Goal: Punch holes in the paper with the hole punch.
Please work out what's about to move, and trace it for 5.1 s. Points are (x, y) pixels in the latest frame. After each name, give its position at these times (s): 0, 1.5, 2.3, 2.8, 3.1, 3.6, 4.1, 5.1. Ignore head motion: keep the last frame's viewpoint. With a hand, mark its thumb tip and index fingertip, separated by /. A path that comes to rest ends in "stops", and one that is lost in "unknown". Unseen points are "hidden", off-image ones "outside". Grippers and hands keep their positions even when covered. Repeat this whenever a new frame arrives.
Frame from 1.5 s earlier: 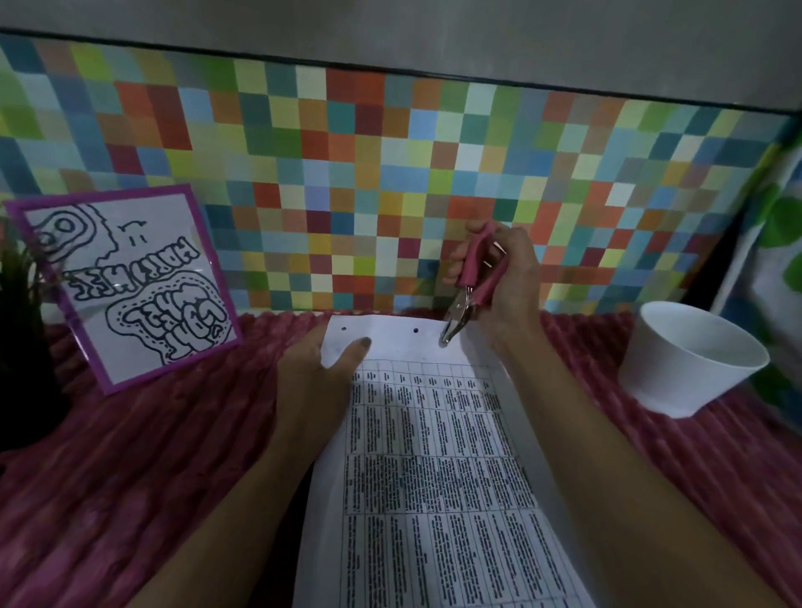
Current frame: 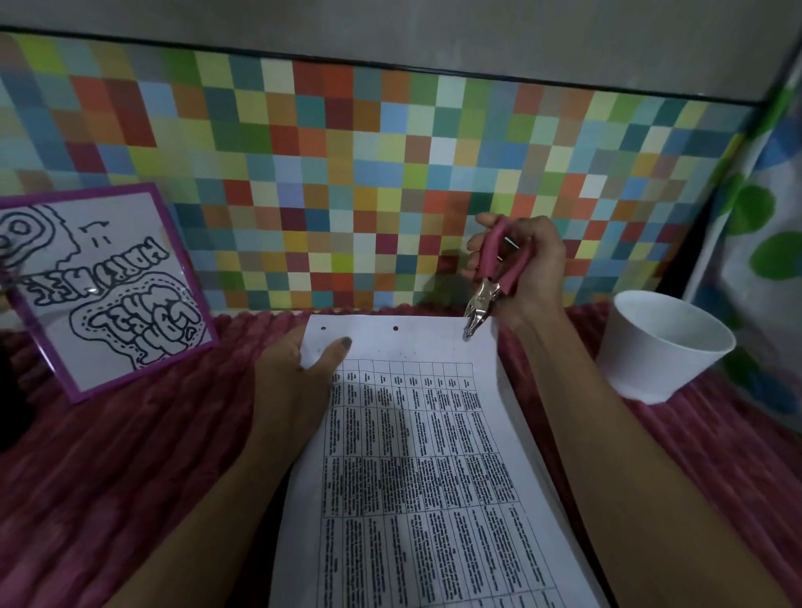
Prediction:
pink-handled hole punch: (490, 280) (486, 266) (680, 50) outside (397, 188) (238, 354) (399, 302) (412, 340)
printed paper sheet: (416, 476) (391, 464) (423, 256) (351, 202) (96, 504) (112, 558) (99, 536) (99, 536)
printed paper sheet: hidden (409, 508) (409, 508) (409, 508) (409, 508) (409, 508) (409, 508) (418, 458)
left hand: (340, 337)/(336, 341) (441, 309)/(435, 318) (326, 348)/(321, 326) (229, 346)/(215, 327) outside outside (237, 400)/(240, 424) (336, 331)/(336, 338)
right hand: (509, 227)/(474, 222) (496, 187)/(477, 213) (587, 102)/(640, 22) outside unknown

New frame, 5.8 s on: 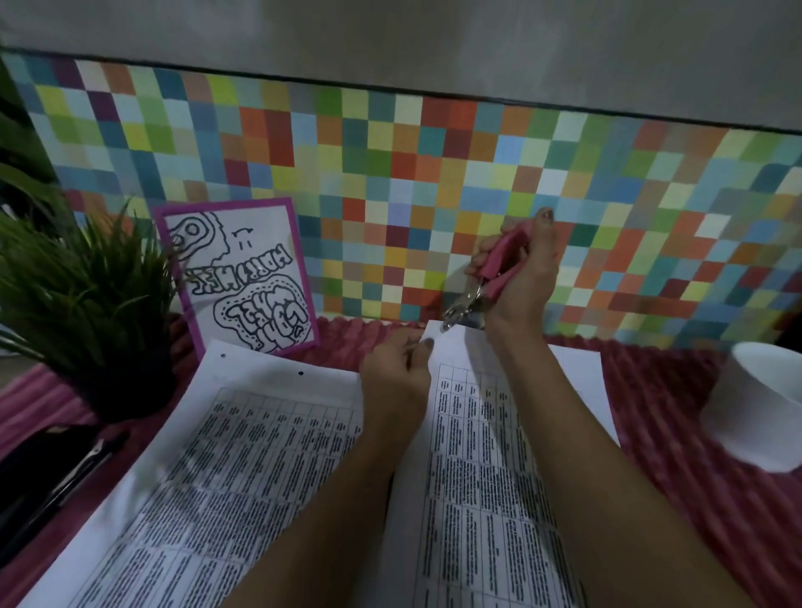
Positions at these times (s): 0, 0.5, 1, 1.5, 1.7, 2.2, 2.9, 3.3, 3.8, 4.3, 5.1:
pink-handled hole punch: (486, 280) (476, 287) (484, 283) (480, 292) (479, 293) (513, 301) (543, 306) (537, 313) (586, 316) (598, 318) (604, 312)
printed paper sheet: (495, 483) (497, 487) (493, 486) (495, 489) (497, 488) (506, 492) (512, 499) (511, 499) (506, 503) stops
left hand: (426, 340)/(428, 352) (429, 341)/(435, 351) (428, 338)/(434, 348) (429, 338)/(436, 348) (429, 336)/(436, 351) (431, 338)/(437, 354) (431, 339)/(438, 348) (449, 350)/(450, 335) (440, 344)/(448, 338) (442, 343)/(444, 339) (457, 328)/(436, 291)
right hand: (538, 210)/(501, 231) (516, 215)/(483, 232) (520, 218)/(492, 230) (514, 227)/(492, 246) (514, 228)/(491, 243) (538, 250)/(519, 253) (572, 256)/(559, 263) (560, 255)/(543, 258) (611, 260)/(590, 261) (628, 263)/(606, 267) (633, 256)/(610, 258)

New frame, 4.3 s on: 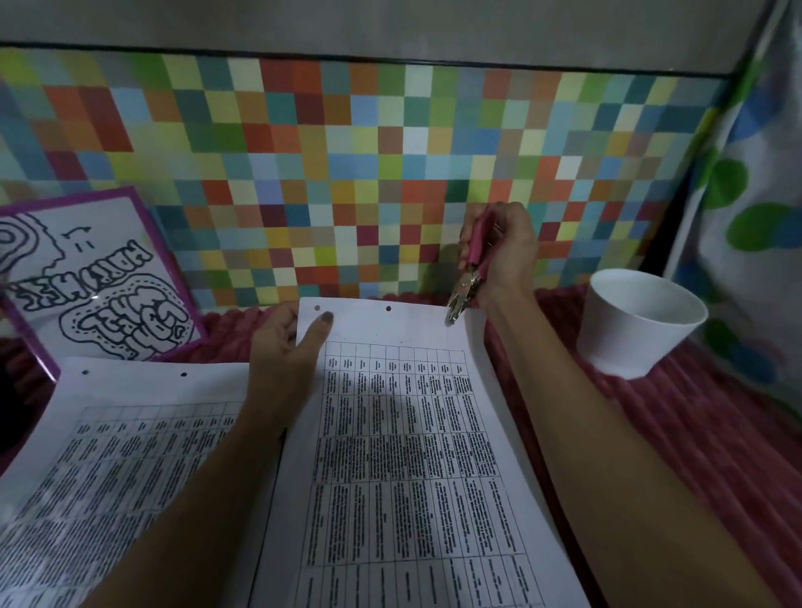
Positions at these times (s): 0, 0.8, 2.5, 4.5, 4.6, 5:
pink-handled hole punch: (471, 268) (475, 262) (604, 158) (365, 290) (385, 304) (423, 346)
printed paper sheet: (403, 458) (401, 458) (399, 263) (81, 532) stops
left hand: (326, 318)/(329, 313) (334, 300)/(307, 266) (339, 403)/(307, 362) unknown
right hand: (488, 212)/(470, 218) (491, 204)/(471, 209) (531, 97)/(558, 113) (368, 300)/(378, 310) (387, 319)/(402, 316) (383, 336)/(399, 329)

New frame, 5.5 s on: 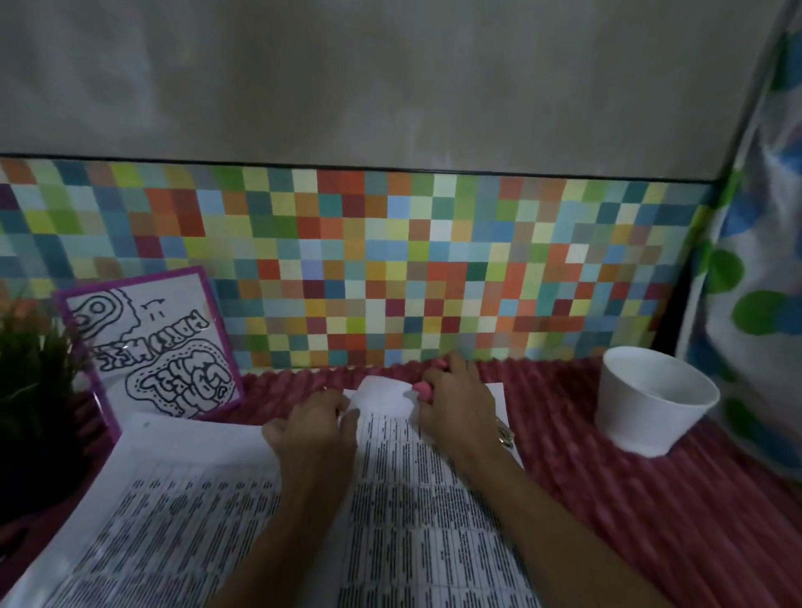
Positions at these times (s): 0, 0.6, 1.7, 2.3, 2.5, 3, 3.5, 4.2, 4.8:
pink-handled hole punch: (451, 406) (415, 309) (401, 326) (402, 330) (397, 339) (459, 341) (458, 345) (463, 340) (464, 348)
printed paper sheet: (424, 508) (391, 514) (388, 522) (381, 525) (388, 536) (417, 537) (425, 539) stops
left hand: (351, 410)/(349, 415) (362, 393)/(359, 399) (361, 396)/(358, 398) (354, 384)/(356, 398) (352, 384)/(355, 403) (346, 388)/(347, 413) (346, 387)/(347, 414) (345, 383)/(349, 404) (368, 394)/(365, 405)
right hand: (409, 389)/(423, 384) (437, 239)/(419, 252) (411, 270)/(400, 274) (412, 271)/(400, 280) (406, 282)/(389, 279) (469, 291)/(456, 290) (468, 294)/(457, 296) (477, 293)/(469, 294) (476, 296)/(458, 293)

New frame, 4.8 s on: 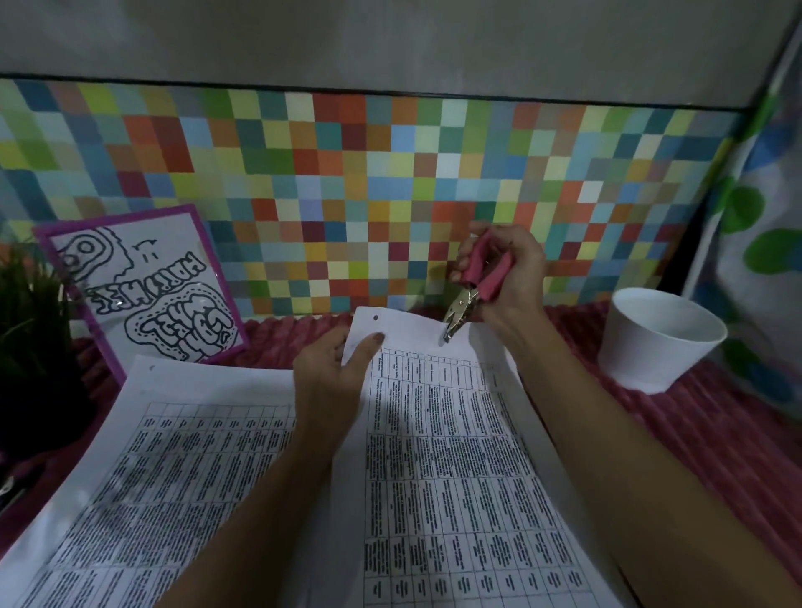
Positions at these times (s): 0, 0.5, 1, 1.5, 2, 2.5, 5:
pink-handled hole punch: (472, 288) (520, 293) (528, 293) (530, 295) (536, 282) (532, 274) hidden
printed paper sheet: (445, 458) (438, 465) (438, 468) (438, 467) (447, 461) (463, 458) hidden
left hand: (375, 335)/(372, 347) (372, 338)/(376, 339) (373, 336)/(375, 327) (375, 338)/(375, 330) (492, 314)/(488, 318) (495, 308)/(492, 319) unknown
right hand: (487, 234)/(468, 231) (535, 244)/(522, 240) (546, 242)/(531, 240) (546, 244)/(540, 249) (548, 232)/(544, 235) (541, 233)/(535, 226) unknown

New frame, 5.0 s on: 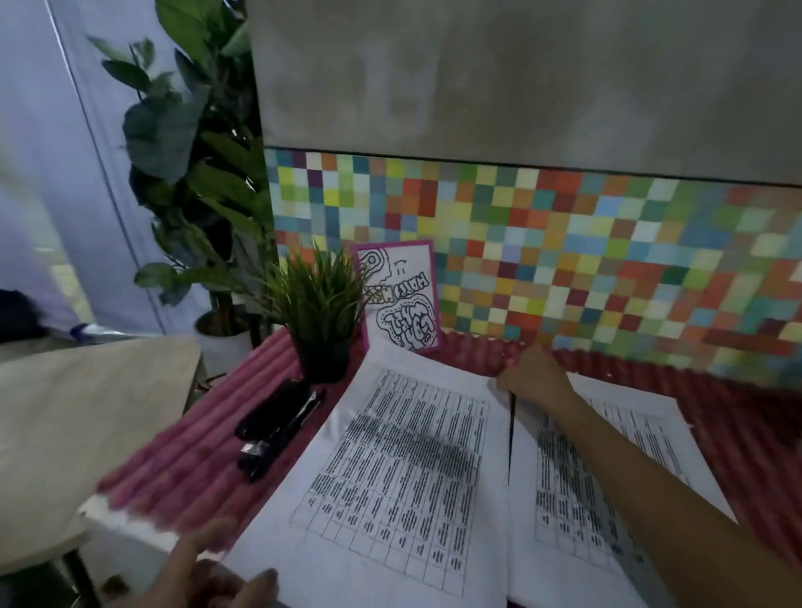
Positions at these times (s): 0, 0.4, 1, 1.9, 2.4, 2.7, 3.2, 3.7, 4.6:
pink-handled hole punch: hidden hidden hidden (621, 354) (603, 310) (598, 312) (591, 310) (596, 313) (654, 328)
printed paper sheet: (601, 483) (601, 483) (601, 483) (603, 472) (592, 463) (588, 463) (592, 461) (591, 462) (607, 473)

